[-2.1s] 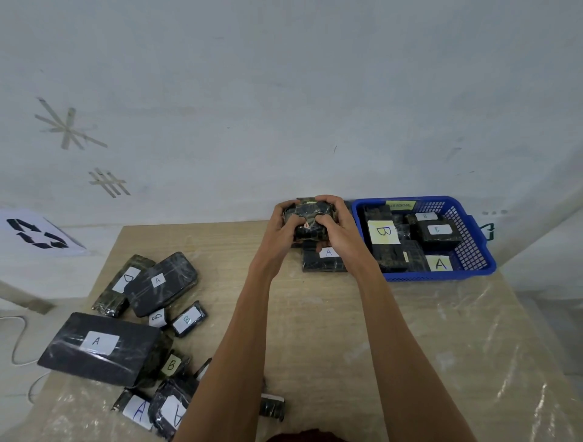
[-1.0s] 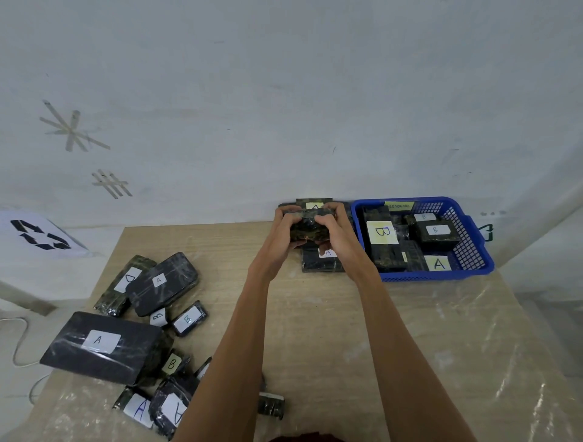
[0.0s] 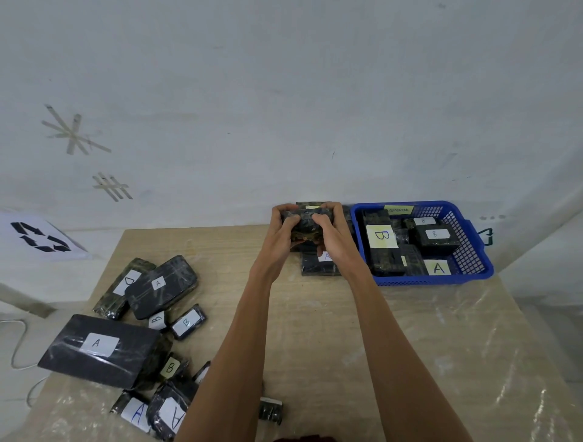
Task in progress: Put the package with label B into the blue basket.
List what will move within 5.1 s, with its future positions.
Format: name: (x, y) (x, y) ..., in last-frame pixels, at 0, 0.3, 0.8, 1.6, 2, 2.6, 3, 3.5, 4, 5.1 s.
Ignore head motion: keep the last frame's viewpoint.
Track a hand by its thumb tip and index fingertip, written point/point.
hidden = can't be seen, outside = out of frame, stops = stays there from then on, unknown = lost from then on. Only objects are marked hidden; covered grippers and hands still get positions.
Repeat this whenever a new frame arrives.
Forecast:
medium black wrapped package labeled B: (307, 225) (306, 224) (317, 226) (320, 226) (316, 229) (310, 230) (312, 225) (315, 220) (314, 222) (327, 236)
left hand: (295, 217)/(298, 211) (303, 217)/(292, 218) (308, 220)/(315, 217) (311, 221)/(315, 217) (312, 217)/(313, 221) (293, 220)/(297, 225) (295, 217)/(301, 221) (295, 210)/(307, 215) (296, 213)/(306, 218) (309, 238)/(304, 224)
right hand: (316, 214)/(317, 214) (321, 221)/(312, 210) (307, 245)/(323, 220) (308, 244)/(323, 218) (308, 247)/(323, 222) (331, 210)/(317, 210) (324, 209)/(319, 217) (326, 214)/(321, 208) (325, 216)/(320, 210) (341, 239)/(350, 223)

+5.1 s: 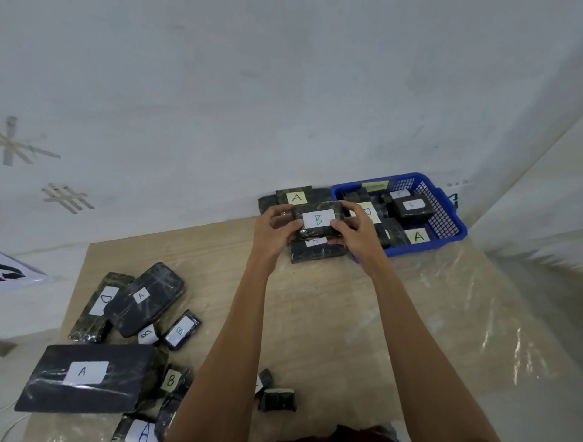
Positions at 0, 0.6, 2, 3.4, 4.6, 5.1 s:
medium black wrapped package labeled B: (318, 220) (403, 215) (422, 231) (420, 229) (427, 232) (427, 232)
small black wrapped package labeled B: (277, 400) hidden hidden hidden (268, 396) (264, 332)
left hand: (301, 224)/(294, 211) (354, 231)/(347, 225) (349, 240)/(350, 236) (343, 248)/(346, 246) (232, 395)/(241, 385) (249, 330)/(251, 313)
right hand: (332, 220)/(338, 203) (414, 211)/(416, 198) (435, 225)/(436, 217) (416, 235)/(422, 221) (269, 401)/(277, 385) (272, 334)/(270, 319)

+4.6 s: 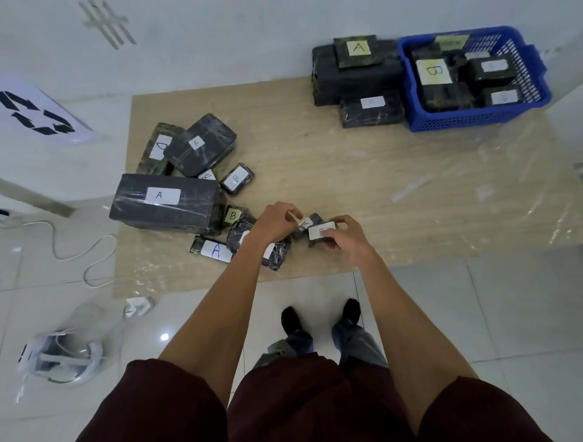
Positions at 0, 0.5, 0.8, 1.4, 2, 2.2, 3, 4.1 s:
small black wrapped package labeled B: (322, 232) (336, 158) (356, 111) (408, 77) (427, 76) (424, 78) (405, 73) (409, 69)
left hand: (292, 226)/(298, 221) (322, 155)/(322, 144) (343, 115)/(343, 96) (398, 82)/(396, 59) (417, 79)/(422, 51) (416, 81)/(417, 52) (398, 74)/(394, 60) (403, 80)/(406, 38)
right hand: (322, 236)/(329, 226) (344, 161)/(341, 149) (369, 113)/(366, 89) (418, 81)/(420, 54) (438, 78)/(441, 48) (454, 58)/(440, 49) (420, 73)/(419, 56) (426, 69)/(413, 63)

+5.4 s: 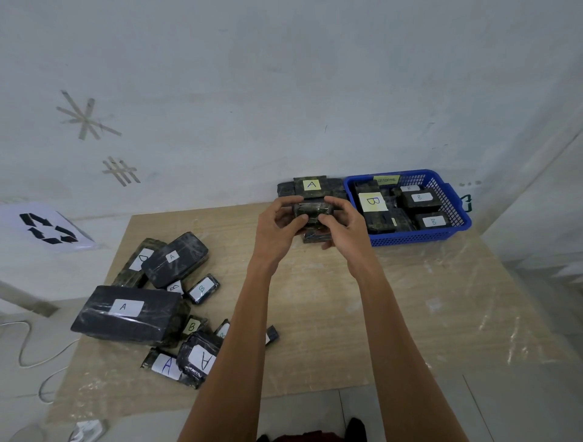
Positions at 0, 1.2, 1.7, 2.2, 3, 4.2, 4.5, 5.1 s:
small black wrapped package labeled B: (312, 211) (312, 214) (317, 212) (324, 218) (321, 220) (323, 217) (328, 216) (364, 218)
left hand: (304, 218)/(302, 201) (305, 219)/(308, 210) (310, 214)/(311, 201) (313, 223)/(318, 212) (310, 219)/(315, 211) (307, 214)/(317, 209) (313, 213)/(321, 210) (356, 222)/(348, 207)
right hand: (321, 215)/(324, 199) (320, 217)/(318, 207) (330, 205)/(322, 196) (340, 208)/(323, 207) (336, 211)/(324, 211) (329, 219)/(323, 205) (332, 217)/(335, 201) (376, 221)/(374, 210)

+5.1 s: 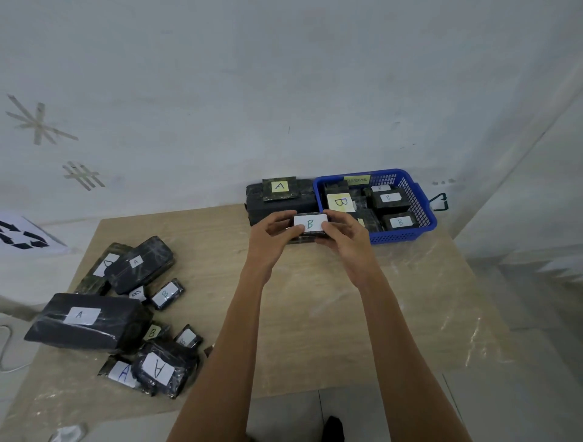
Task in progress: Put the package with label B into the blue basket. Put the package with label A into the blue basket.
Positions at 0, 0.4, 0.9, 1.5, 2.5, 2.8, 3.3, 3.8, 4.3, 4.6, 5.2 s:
small black wrapped package labeled B: (311, 223) (329, 208) (366, 204) (371, 225) stops
glossy black wrapped package labeled A: (162, 368) (162, 368) (162, 368) (162, 368) (162, 368) (162, 368) (162, 368) (162, 368) (166, 347) (180, 311) (227, 293)
left hand: (302, 227)/(296, 212) (320, 210)/(317, 198) (336, 203)/(335, 199) (318, 221)/(317, 219) (323, 223)/(316, 222) (316, 233)/(316, 225) (235, 262)/(239, 256) (156, 326)/(159, 322) (158, 321)/(154, 327) (166, 303)/(164, 312) (218, 264)/(225, 264)
right hand: (323, 226)/(323, 215) (338, 208)/(343, 200) (372, 206)/(376, 200) (377, 223)/(379, 218) (376, 229)/(375, 222) (377, 227)/(376, 218) (302, 252)/(300, 253) (176, 338)/(208, 345) (180, 326)/(189, 348) (193, 288)/(205, 303) (229, 264)/(243, 272)

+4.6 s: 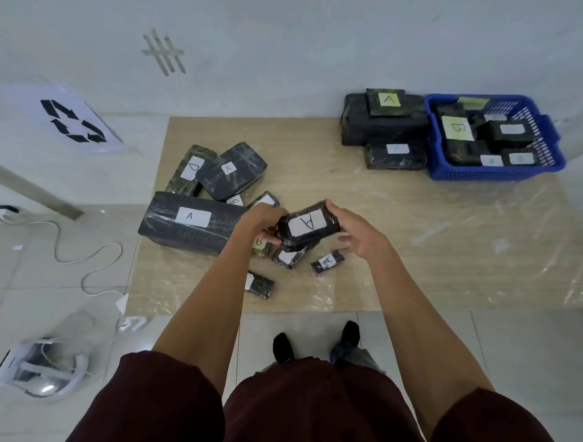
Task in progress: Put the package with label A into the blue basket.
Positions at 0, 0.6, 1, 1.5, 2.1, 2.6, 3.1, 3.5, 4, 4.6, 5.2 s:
glossy black wrapped package labeled A: (308, 224) (376, 210) (409, 178) (437, 148) (432, 118) (427, 107) (430, 110) (428, 116) (426, 117) (431, 113) (434, 115)
left hand: (285, 215)/(280, 223) (366, 178)/(360, 179) (386, 156)/(382, 164) (405, 150)/(402, 146) (413, 120)/(405, 109) (411, 109)/(400, 97) (414, 112)/(404, 94) (413, 131)/(404, 87) (400, 125)/(396, 106) (407, 117)/(406, 99) (414, 120)/(416, 96)
right hand: (324, 202)/(324, 219) (374, 179)/(373, 192) (426, 156)/(404, 171) (444, 145)/(440, 147) (431, 122)/(440, 104) (423, 109)/(436, 91) (427, 110)/(439, 94) (437, 112)/(427, 117) (430, 119)/(436, 100) (432, 113)/(440, 100) (443, 105)/(425, 112)

